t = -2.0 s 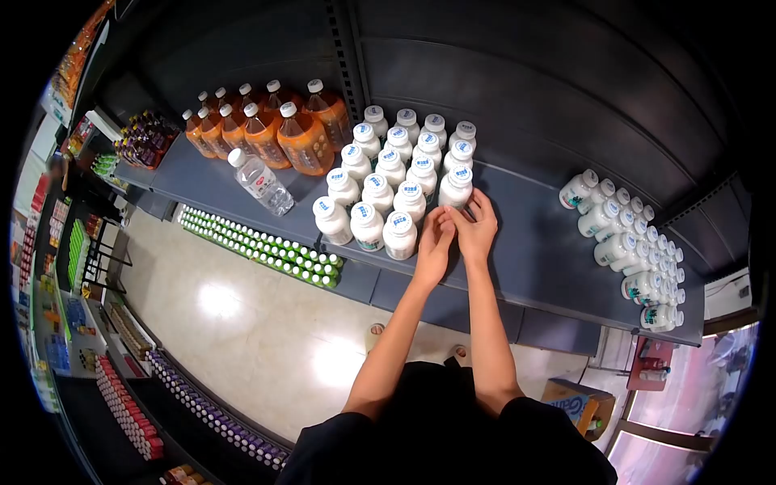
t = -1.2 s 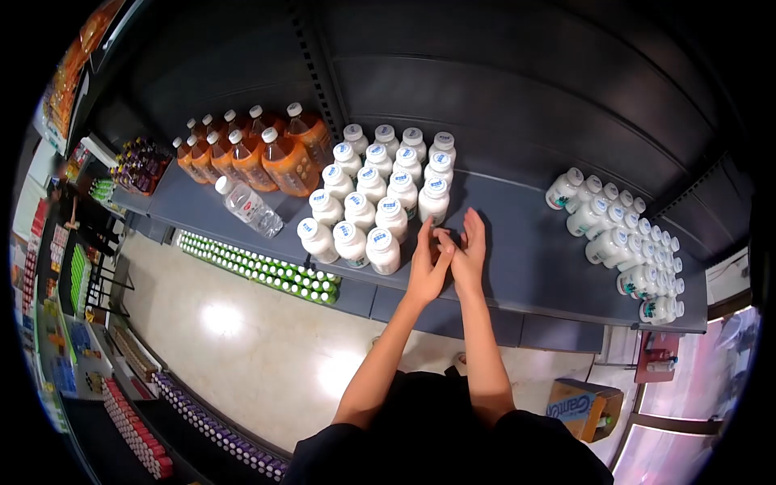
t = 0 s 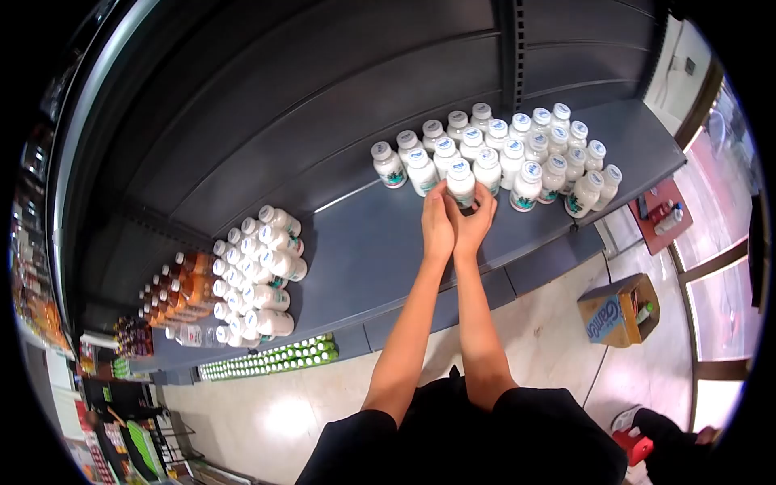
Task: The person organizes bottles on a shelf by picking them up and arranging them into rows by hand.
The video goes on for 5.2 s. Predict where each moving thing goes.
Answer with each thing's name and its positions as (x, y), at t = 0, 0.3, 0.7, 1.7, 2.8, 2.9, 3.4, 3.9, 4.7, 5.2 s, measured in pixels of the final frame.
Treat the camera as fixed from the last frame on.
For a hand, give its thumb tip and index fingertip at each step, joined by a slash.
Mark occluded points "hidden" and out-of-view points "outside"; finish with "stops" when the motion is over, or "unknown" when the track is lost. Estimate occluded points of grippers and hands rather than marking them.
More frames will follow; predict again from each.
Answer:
white bottle with blue-printed cap: (461, 183) (450, 194) (356, 240) (282, 286) stops
white bottle with blue-printed cap: (526, 187) (526, 187) (526, 187) (526, 187) (526, 187) (526, 187) (527, 186) (481, 198) (307, 287) (294, 309)
left hand: (432, 193)/(446, 183) (434, 214)/(435, 200) (367, 275)/(358, 260) (304, 304)/(294, 296) (452, 255)/(443, 236) (474, 246)/(467, 225) (521, 203)/(513, 174) (484, 213)/(464, 189) (308, 322)/(309, 314) (304, 333)/(309, 326)
right hand: (448, 197)/(475, 183) (441, 208)/(462, 191) (361, 257)/(370, 231) (294, 301)/(290, 276) (475, 219)/(475, 211) (518, 215)/(521, 208) (525, 208)/(541, 188) (483, 224)/(497, 197) (313, 304)/(312, 269) (301, 327)/(300, 295)

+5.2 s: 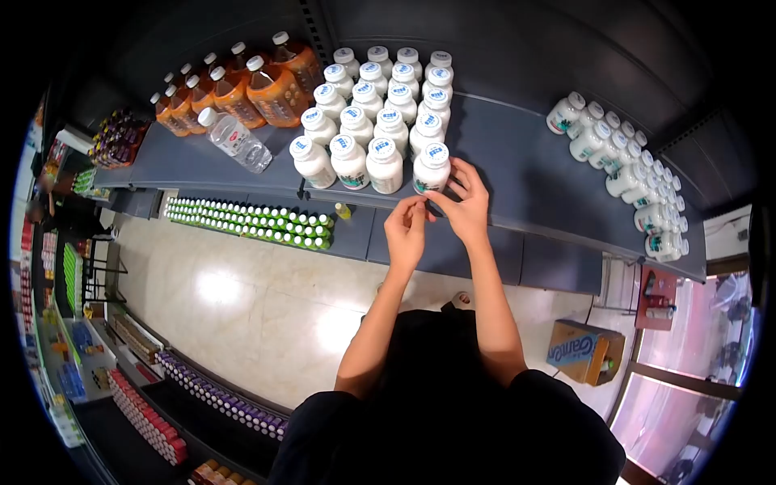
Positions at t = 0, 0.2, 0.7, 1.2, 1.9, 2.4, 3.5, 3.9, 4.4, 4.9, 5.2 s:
white bottle with blue-printed cap: (627, 178) (627, 178) (627, 178) (627, 178) (627, 178) (627, 178) (628, 177) (625, 189) (562, 162) (489, 92) (476, 85)
left hand: (420, 202)/(426, 197) (413, 201)/(421, 199) (404, 196)/(411, 195) (408, 200)/(407, 199) (390, 190)/(368, 180) (416, 199)/(391, 183) (625, 185)/(623, 167) (625, 191)/(623, 175) (551, 193)/(551, 179) (489, 127)/(493, 113) (477, 111)/(486, 99)
right hand: (427, 193)/(448, 158) (421, 191)/(445, 162) (409, 190)/(439, 161) (428, 191)/(443, 156) (424, 192)/(438, 163) (433, 198)/(467, 149) (630, 190)/(642, 187) (621, 186)/(637, 190) (555, 168)/(578, 162) (481, 100)/(504, 87) (467, 91)/(486, 77)

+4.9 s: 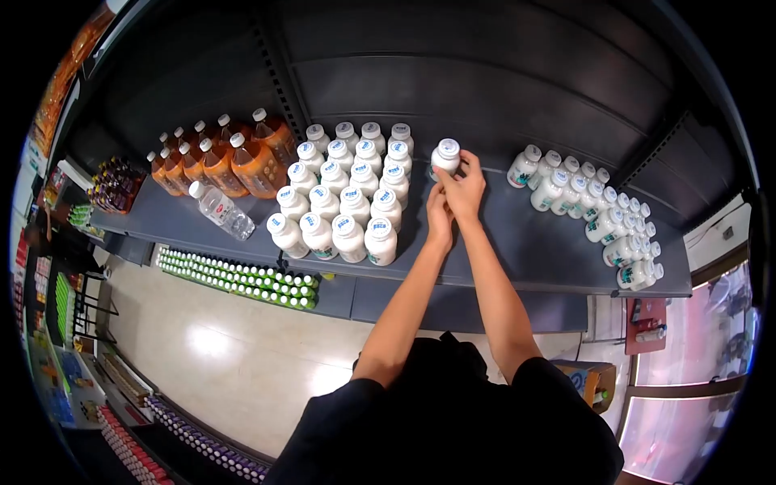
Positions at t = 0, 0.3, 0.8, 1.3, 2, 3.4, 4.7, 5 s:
white bottle with blue-printed cap: (445, 159) (434, 152) (431, 146) stops
white bottle with blue-printed cap: (549, 190) (549, 190) (549, 190) (549, 190) (550, 190) (438, 168) (431, 165) (431, 168)
left hand: (445, 194)/(450, 178) (435, 178)/(445, 165) (437, 181)/(441, 167) (448, 183)/(454, 176) (524, 206)/(523, 191) (435, 200)/(435, 186) (427, 195)/(431, 188) (444, 202)/(450, 199)
right hand: (436, 169)/(458, 153) (425, 160)/(444, 144) (422, 155)/(441, 140) (456, 171)/(475, 158) (545, 205)/(558, 200) (427, 183)/(448, 165) (421, 182)/(445, 163) (450, 189)/(474, 170)

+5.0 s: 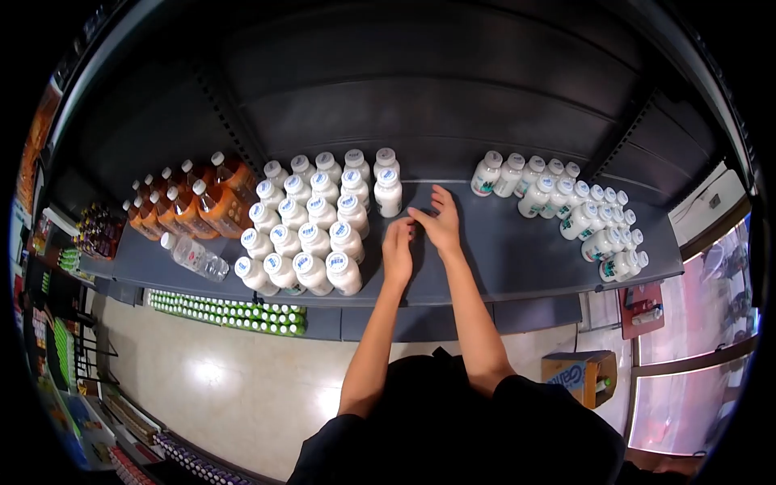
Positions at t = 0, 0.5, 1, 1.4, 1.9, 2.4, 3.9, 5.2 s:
white bottle with blue-printed cap: (486, 173) (488, 172) (487, 187) (446, 205) (389, 218) (383, 211) stops
white bottle with blue-printed cap: (618, 266) (618, 266) (618, 266) (618, 266) (618, 266) (618, 266) (618, 266) (604, 260)
left hand: (404, 224)/(411, 220) (482, 185)/(477, 174) (497, 212)/(486, 190) (469, 245)/(457, 222) (407, 255)/(394, 235) (404, 252)/(383, 231) (574, 280)/(574, 274) (594, 293)/(597, 264)
right hand: (410, 210)/(434, 186) (481, 187)/(500, 172) (487, 195)/(500, 185) (440, 219)/(462, 200) (389, 232)/(405, 210) (381, 227)/(398, 206) (601, 270)/(610, 265) (596, 270)/(614, 260)

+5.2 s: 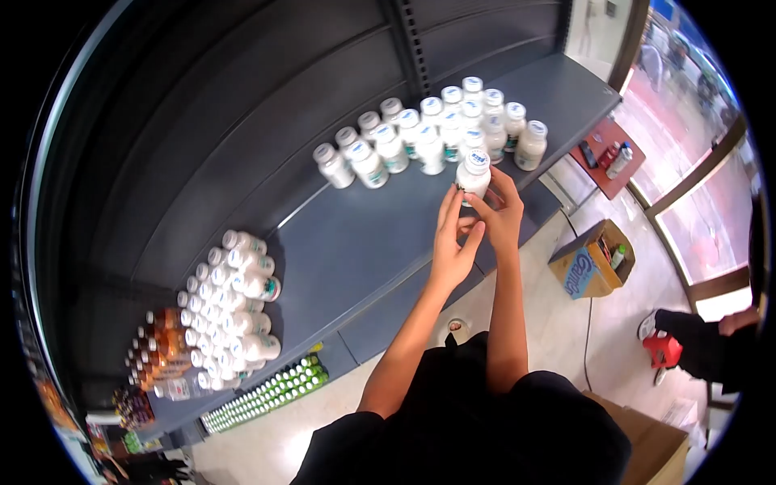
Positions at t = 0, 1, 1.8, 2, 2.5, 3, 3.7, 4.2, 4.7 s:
white bottle with blue-printed cap: (473, 175) (265, 308) stops
white bottle with blue-printed cap: (492, 138) (492, 138) (492, 138) (492, 138) (492, 138) (492, 138) (473, 152) (471, 157) (364, 219)
left hand: (478, 222)/(461, 189) (274, 329)/(282, 317) (274, 333)/(283, 315) (271, 332)/(283, 316) (290, 310)/(311, 293) (371, 255)/(393, 242) (464, 156)/(460, 147) (461, 175)/(455, 161) (351, 259)/(346, 248)
right hand: (467, 195)/(486, 165) (268, 325)/(263, 296) (266, 324)/(264, 296) (265, 325)/(263, 294) (290, 303)/(296, 260) (393, 225)/(418, 196) (471, 168)/(490, 150) (464, 176)/(483, 158) (365, 245)/(374, 214)

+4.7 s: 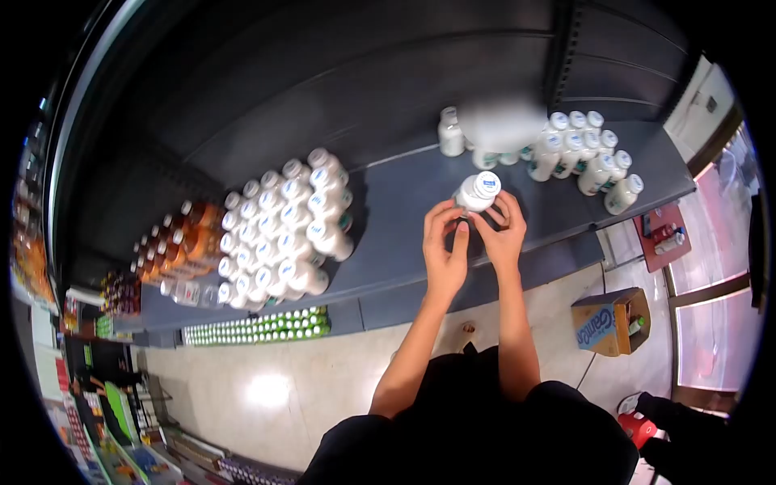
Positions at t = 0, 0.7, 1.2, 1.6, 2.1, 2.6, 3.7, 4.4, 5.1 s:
white bottle with blue-printed cap: (478, 192) (332, 268) (335, 264) (336, 262) (321, 271) (333, 265) stops
left hand: (462, 223)/(461, 211) (335, 303)/(321, 295) (325, 302)/(295, 290) (319, 303)/(297, 291) (338, 301)/(315, 285) (338, 295)/(322, 282) (382, 306)/(380, 307) (393, 296)/(391, 298) (445, 198)/(443, 188)
right hand: (470, 216)/(490, 192) (340, 284)/(343, 255) (331, 287)/(345, 239) (329, 286)/(341, 242) (336, 246)/(335, 221) (319, 245)/(323, 224) outside outside (436, 149)/(444, 135)

